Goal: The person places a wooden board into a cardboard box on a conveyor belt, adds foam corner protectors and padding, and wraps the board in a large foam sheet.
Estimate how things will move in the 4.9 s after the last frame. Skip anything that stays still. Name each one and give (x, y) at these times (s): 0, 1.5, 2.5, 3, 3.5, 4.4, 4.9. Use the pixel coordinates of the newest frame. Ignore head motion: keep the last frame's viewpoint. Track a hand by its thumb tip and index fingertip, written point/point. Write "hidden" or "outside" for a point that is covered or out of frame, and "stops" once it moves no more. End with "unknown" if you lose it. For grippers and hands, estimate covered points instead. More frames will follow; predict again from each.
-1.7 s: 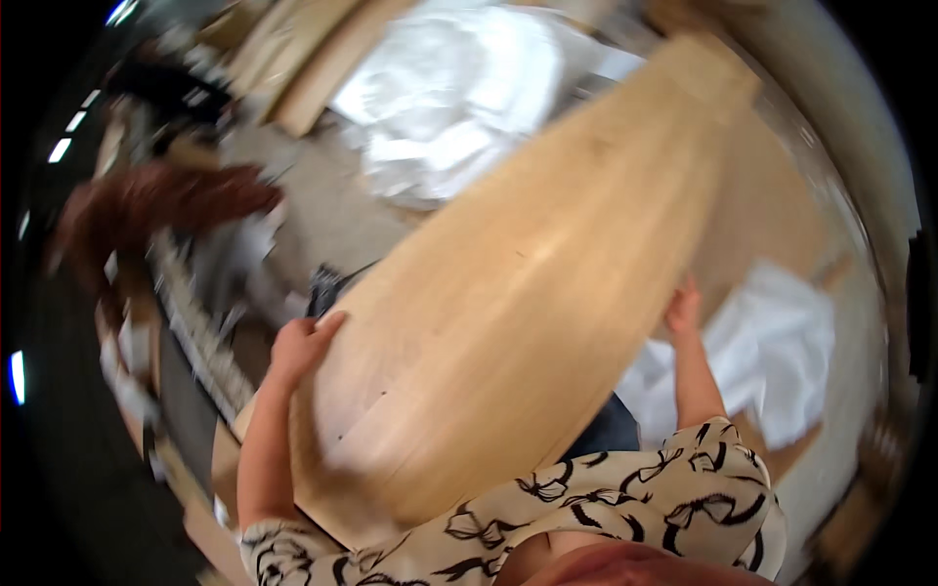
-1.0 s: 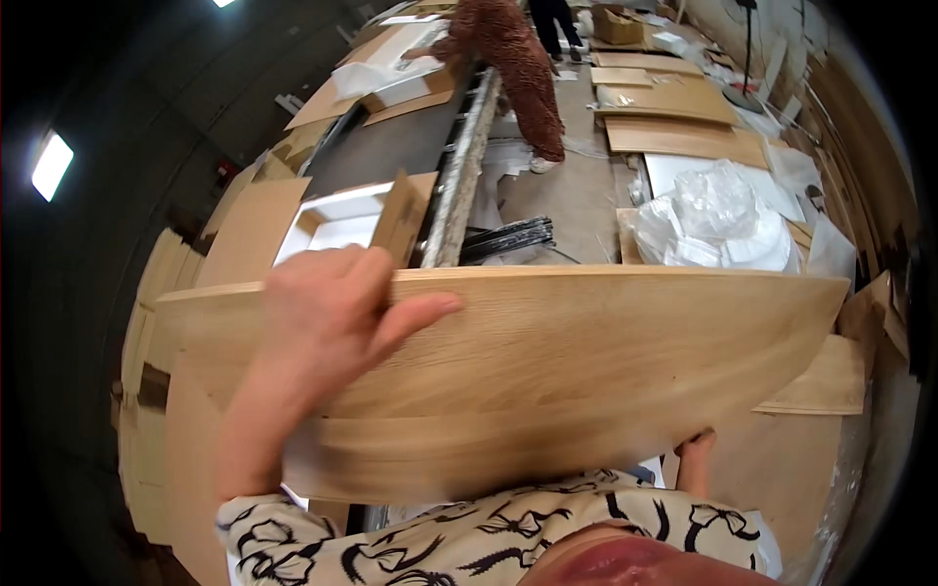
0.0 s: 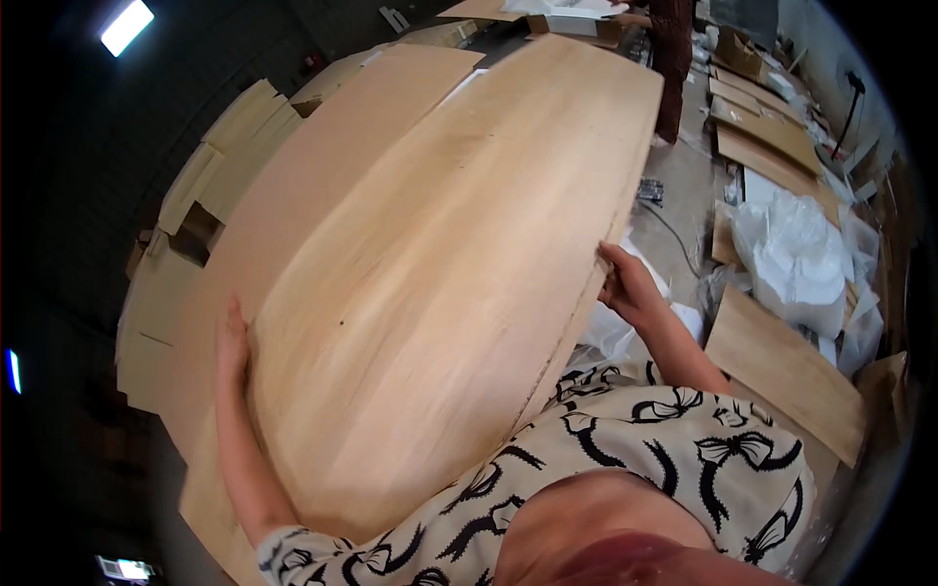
large light wooden board: (440, 293) (405, 329) (400, 438) (359, 497) stops
left hand: (229, 300)/(231, 303) (195, 373)/(215, 409) (316, 382)/(314, 401) (394, 555)/(394, 560) outside outside outside
right hand: (604, 245)/(584, 247) (524, 317)/(511, 325) (562, 285)/(568, 323) (536, 262)/(519, 268) (389, 502)/(389, 503) outside outside

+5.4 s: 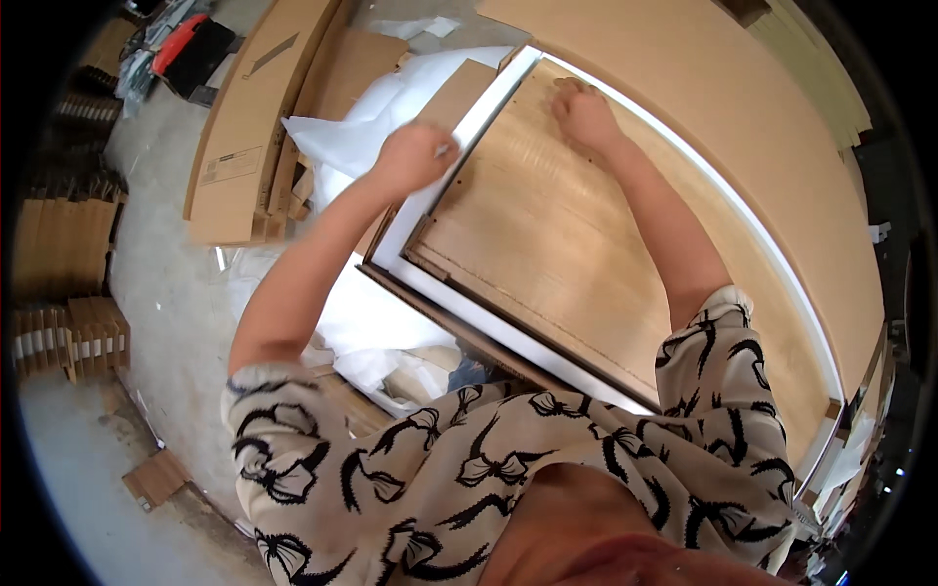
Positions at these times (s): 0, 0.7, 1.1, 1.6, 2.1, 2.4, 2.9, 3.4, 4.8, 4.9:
large white foam sheet: hidden hidden hidden hidden hidden (420, 542) (420, 542) (420, 542) outside outside
left hand: (454, 153)/(449, 149) (537, 87)/(532, 70) (537, 98)/(535, 79) (586, 236)/(592, 194) (648, 363)/(644, 345) (676, 502)/(681, 499) (610, 531)/(612, 531) (620, 483)/(623, 475) (563, 530)/(562, 523) (536, 555)/(533, 551)
right hand: (551, 99)/(556, 83) (561, 90)/(570, 91) (575, 220)/(583, 190) (650, 356)/(668, 329) (690, 510)/(707, 504) (521, 555)/(517, 556) (431, 495)/(427, 488) (414, 474)/(410, 468) (338, 580)/(336, 577) outside

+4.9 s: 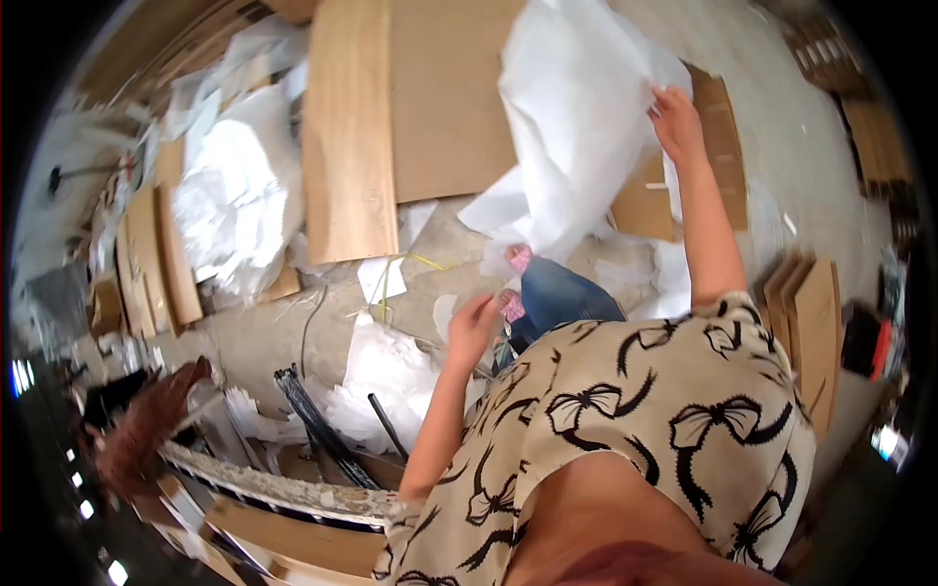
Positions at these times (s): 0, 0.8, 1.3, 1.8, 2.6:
large white foam sheet: (579, 117) (562, 151) (533, 227) (551, 283) (556, 307)
left hand: (495, 304)/(491, 295) (476, 157)/(476, 156) (145, 399)/(154, 391) (221, 576)/(236, 561) (318, 526)/(312, 513)
right hand: (662, 91)/(664, 92) (590, 172)/(586, 152) (760, 170)/(759, 163) (701, 137)/(697, 122) (722, 85)/(725, 83)

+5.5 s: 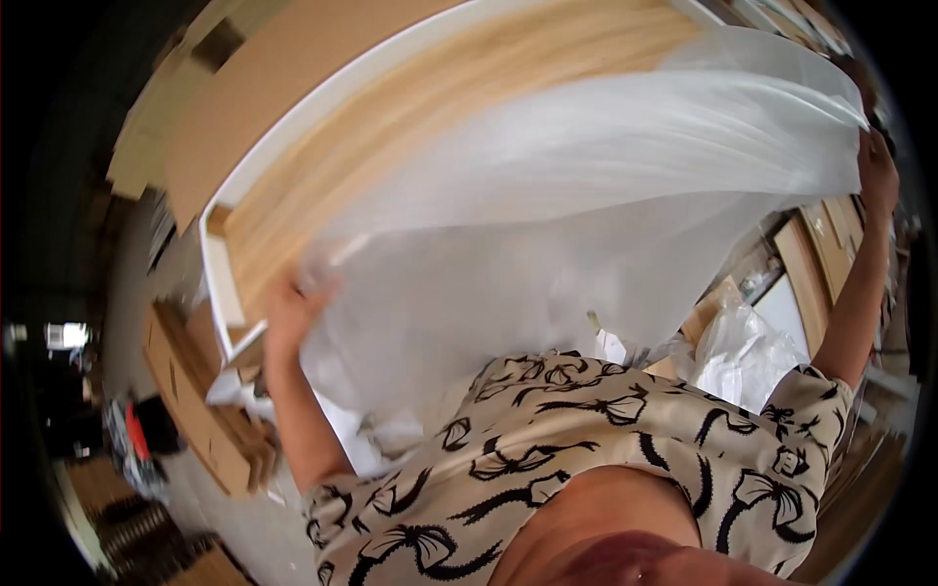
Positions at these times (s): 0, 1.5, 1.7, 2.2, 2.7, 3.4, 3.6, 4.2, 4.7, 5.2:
large white foam sheet: (572, 220) (573, 123) (643, 106) (619, 107) (541, 144) (618, 115) (623, 112) (628, 113) (626, 135) (618, 132)
left hand: (325, 286)/(313, 288) (523, 111)/(498, 97) (566, 100)/(543, 91) (463, 184)/(453, 191) (372, 286)/(369, 296) (276, 146)/(253, 139) (443, 154)/(428, 133) (455, 133)/(426, 121) (487, 90)/(467, 69) (500, 88)/(484, 88)

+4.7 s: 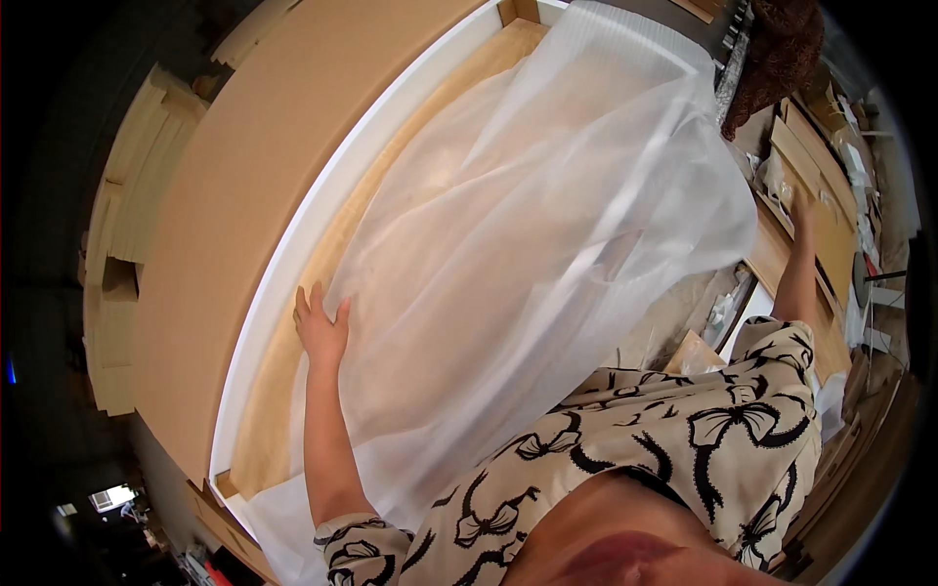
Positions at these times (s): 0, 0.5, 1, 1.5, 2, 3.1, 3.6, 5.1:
large white foam sheet: (528, 264) (517, 266) (515, 269) (499, 279) (490, 285) (437, 426) (395, 446) (439, 304)
left hand: (352, 299)/(320, 279) (366, 276)/(351, 281) (344, 269)/(342, 290) (342, 252)/(337, 262) (365, 363)/(340, 348) (325, 542)/(289, 539) (225, 531)/(221, 523) (281, 434)/(271, 444)
right hand: (798, 191)/(801, 195) (700, 175)/(706, 177) (575, 80)/(580, 60) (541, 97)/(546, 64) (541, 53)/(538, 43) (415, 221)/(386, 208) (386, 157)/(395, 146) (556, 163)/(550, 139)

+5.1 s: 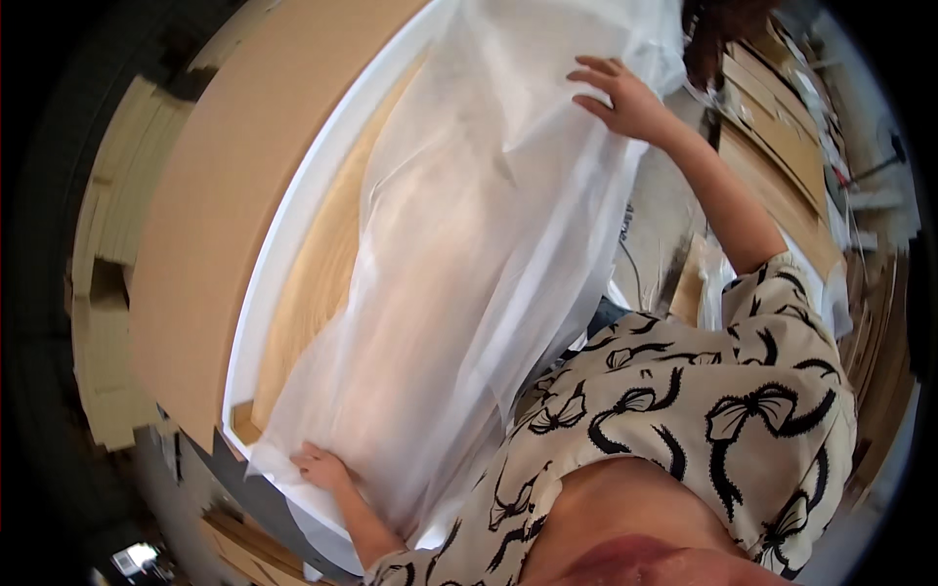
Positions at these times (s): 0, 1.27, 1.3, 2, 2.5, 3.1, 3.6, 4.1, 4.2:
large white foam sheet: (476, 256) (500, 166) (504, 162) (509, 103) (513, 113) (491, 199) (495, 198) (446, 253) (436, 278)
left hand: (305, 445)/(295, 459) (410, 247)/(372, 230) (414, 248)/(376, 229) (404, 203)/(366, 192) (398, 231)/(358, 229) (429, 185)/(385, 196) (423, 188)/(380, 202) (373, 211)/(372, 225) (277, 331)/(279, 335)
right hand: (583, 98)/(574, 76) (625, 110)/(629, 120) (626, 115)/(627, 123) outside (547, 2)/outside outside outside (488, 100)/(464, 99) (494, 107)/(467, 103)

